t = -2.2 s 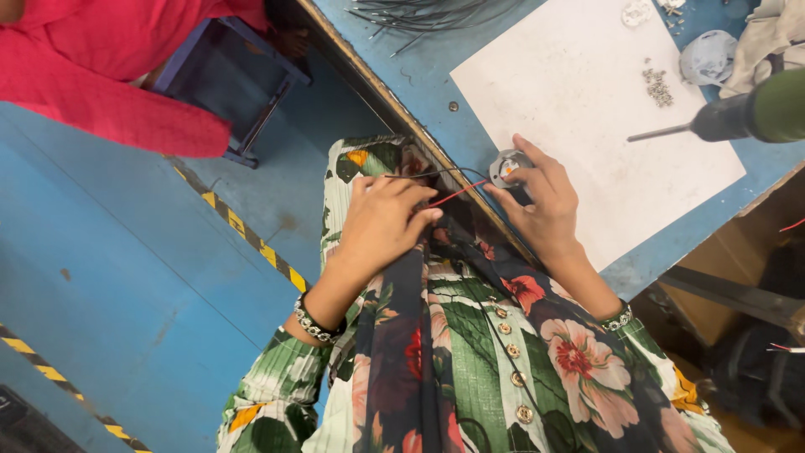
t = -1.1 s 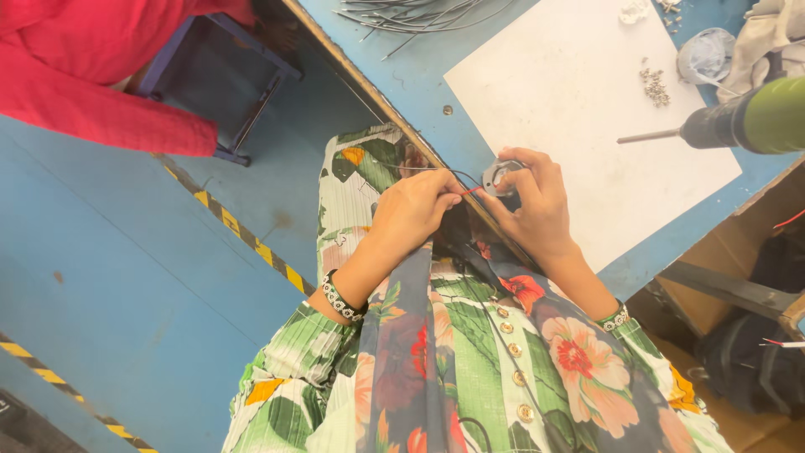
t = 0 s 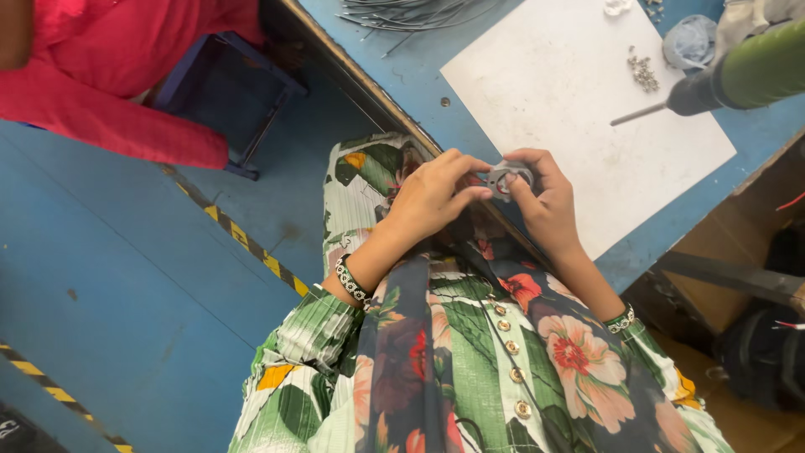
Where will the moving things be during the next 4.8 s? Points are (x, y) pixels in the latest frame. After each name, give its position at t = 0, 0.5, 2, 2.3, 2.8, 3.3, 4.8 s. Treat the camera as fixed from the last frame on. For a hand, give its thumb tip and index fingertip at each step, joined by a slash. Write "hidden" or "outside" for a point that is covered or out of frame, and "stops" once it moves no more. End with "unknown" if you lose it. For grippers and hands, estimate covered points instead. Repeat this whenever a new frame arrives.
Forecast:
left hand: (487, 193)/(486, 170) (492, 192)/(483, 177) (486, 171)/(481, 169) (478, 163)/(478, 165) (476, 166)/(475, 169) (475, 165)/(477, 169) (475, 174)/(467, 177)
right hand: (509, 179)/(509, 159) (507, 184)/(504, 158) (508, 179)/(502, 157) (506, 177)/(499, 152) (501, 179)/(498, 156) (501, 180)/(501, 158) (496, 190)/(486, 172)

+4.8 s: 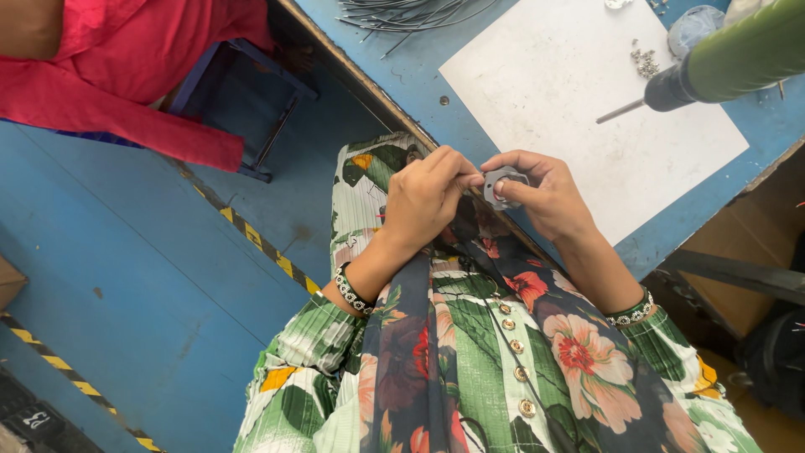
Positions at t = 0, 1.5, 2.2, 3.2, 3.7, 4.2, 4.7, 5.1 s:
left hand: (475, 172)/(468, 176) (486, 150)/(483, 146) (464, 184)/(458, 168) (481, 169)/(479, 164) (475, 160)/(474, 161) stops
right hand: (499, 188)/(489, 170) (487, 193)/(478, 172) (482, 190)/(477, 168) (486, 191)/(487, 171) (489, 185)/(482, 162) (486, 187)/(489, 165) stops

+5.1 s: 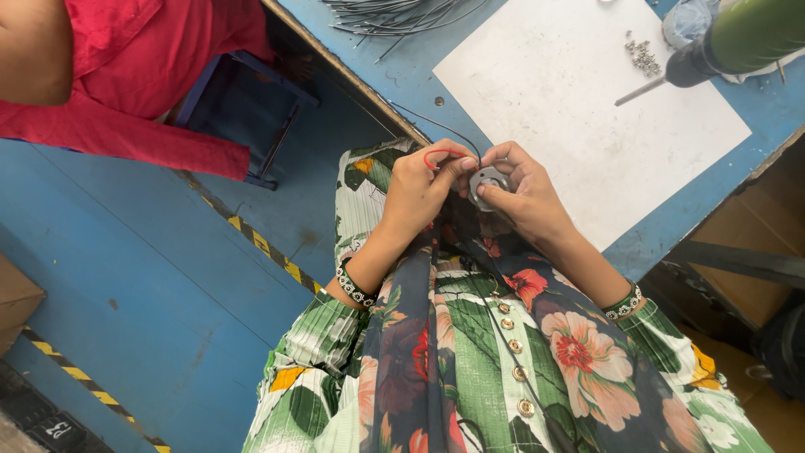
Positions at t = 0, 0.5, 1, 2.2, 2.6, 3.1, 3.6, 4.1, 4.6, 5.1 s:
round metal LED housing with red and black wires: (488, 187) (482, 190) (472, 186) (431, 236) hidden outside hidden hidden hidden hidden
empty round metal housing: hidden hidden hidden hidden outside outside outside outside outside (586, 161)
left hand: (470, 161)/(474, 161) (467, 161)/(470, 161) (443, 145)/(449, 146) (483, 221)/(488, 164) (412, 78)/(390, 24) outside outside outside outside (557, 163)/(546, 121)
right hand: (479, 188)/(483, 164) (479, 192)/(479, 166) (478, 205)/(476, 154) (483, 232)/(504, 135) (509, 170)/(520, 133) (494, 172)/(497, 149) (504, 172)/(511, 155) (512, 165)/(516, 148) (493, 188)/(499, 172) (509, 192)/(516, 195)

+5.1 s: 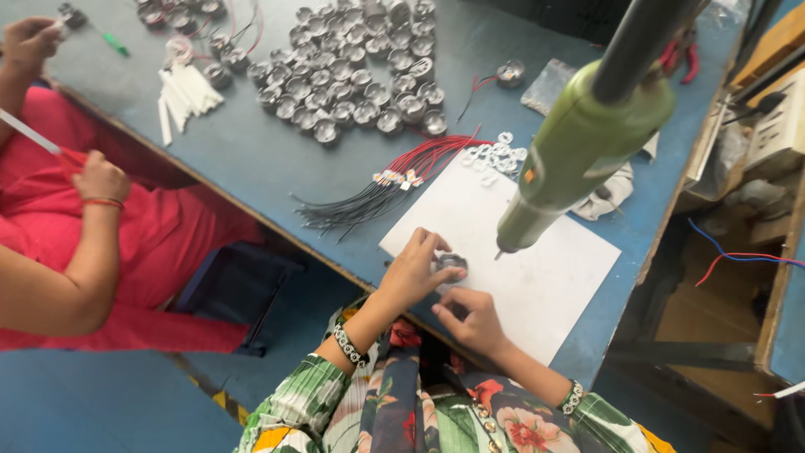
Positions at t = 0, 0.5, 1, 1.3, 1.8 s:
empty round metal housing: (450, 266) (473, 273) (462, 281) stops
left hand: (460, 278)/(444, 254) (480, 277)/(463, 248) (468, 175)/(474, 146) (454, 178)/(451, 169) (386, 194)/(375, 181)
right hand: (438, 308)/(445, 309) (490, 305)/(488, 313) (476, 341)/(479, 344) (482, 334)/(485, 337) (486, 331)/(490, 334)

